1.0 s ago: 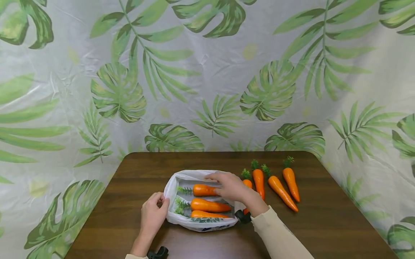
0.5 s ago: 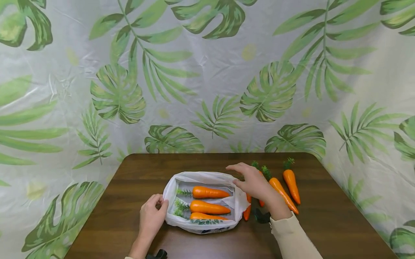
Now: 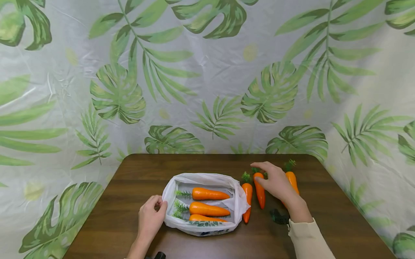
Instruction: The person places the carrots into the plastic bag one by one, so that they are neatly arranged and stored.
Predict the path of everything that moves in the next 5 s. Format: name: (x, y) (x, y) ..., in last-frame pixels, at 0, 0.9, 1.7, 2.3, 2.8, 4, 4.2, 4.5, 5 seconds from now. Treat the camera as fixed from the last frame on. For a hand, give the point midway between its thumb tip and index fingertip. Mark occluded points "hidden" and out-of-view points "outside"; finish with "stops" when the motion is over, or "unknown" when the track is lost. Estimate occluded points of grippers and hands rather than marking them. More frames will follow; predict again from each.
orange toy carrot: (292, 181) (292, 181) (291, 186) (292, 186) (286, 181) (243, 166) (232, 169) (219, 173) (204, 186)
right hand: (255, 171) (284, 171) (290, 178) (293, 178) (285, 172) (243, 160) (233, 163) (220, 170) (206, 184)

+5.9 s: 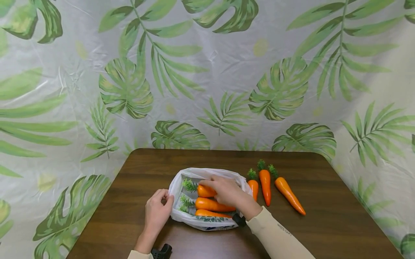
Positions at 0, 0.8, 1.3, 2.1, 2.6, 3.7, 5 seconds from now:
right hand: (210, 188) (213, 188) (220, 181) (252, 174) (270, 175) (280, 182) (282, 177)

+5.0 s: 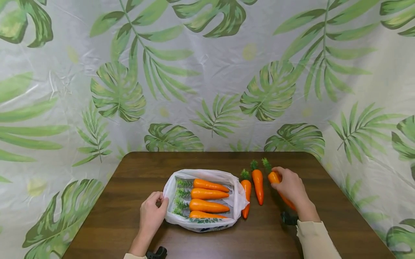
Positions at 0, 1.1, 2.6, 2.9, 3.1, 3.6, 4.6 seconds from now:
orange toy carrot: (278, 183) (253, 169) (215, 174) (213, 179) (212, 182) (213, 187) (218, 188)
right hand: (273, 176) (250, 163) (212, 172) (210, 178) (210, 182) (211, 184) (227, 175)

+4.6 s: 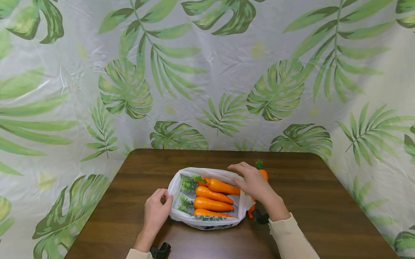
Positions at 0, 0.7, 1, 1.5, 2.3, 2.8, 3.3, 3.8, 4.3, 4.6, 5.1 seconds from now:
dark orange toy carrot: (264, 176) (264, 176) (264, 176) (264, 182) (267, 185) (265, 183) (264, 180) (259, 176) (256, 169) (250, 168) (238, 167)
right hand: (233, 174) (258, 167) (263, 170) (263, 174) (265, 179) (265, 179) (264, 172) (260, 168) (256, 163) (249, 161) (237, 162)

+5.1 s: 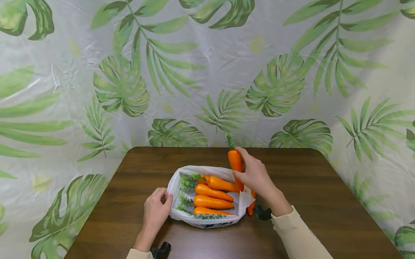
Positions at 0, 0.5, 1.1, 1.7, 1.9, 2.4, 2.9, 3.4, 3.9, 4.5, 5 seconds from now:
dark orange toy carrot: (237, 167) (227, 173) (220, 190) (221, 194) stops
dark orange toy carrot: (252, 204) (252, 204) (252, 204) (252, 204) (252, 204) (252, 204) (252, 204) (252, 204) (252, 204) (253, 194) (257, 198)
right hand: (236, 160) (226, 168) (220, 186) (224, 194) (223, 194) (222, 191) (228, 182) (245, 171) (250, 174) (249, 179) (249, 180)

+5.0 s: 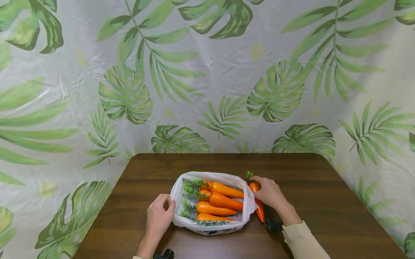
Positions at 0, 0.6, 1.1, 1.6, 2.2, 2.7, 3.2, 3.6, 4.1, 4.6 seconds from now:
dark orange toy carrot: (257, 200) (259, 198) (260, 193) (260, 187) (247, 182) (231, 184) (222, 201) (220, 208) (216, 210) (217, 212)
right hand: (252, 185) (254, 186) (257, 180) (256, 175) (244, 171) (229, 181) (220, 198) (219, 206) (215, 209) (219, 210)

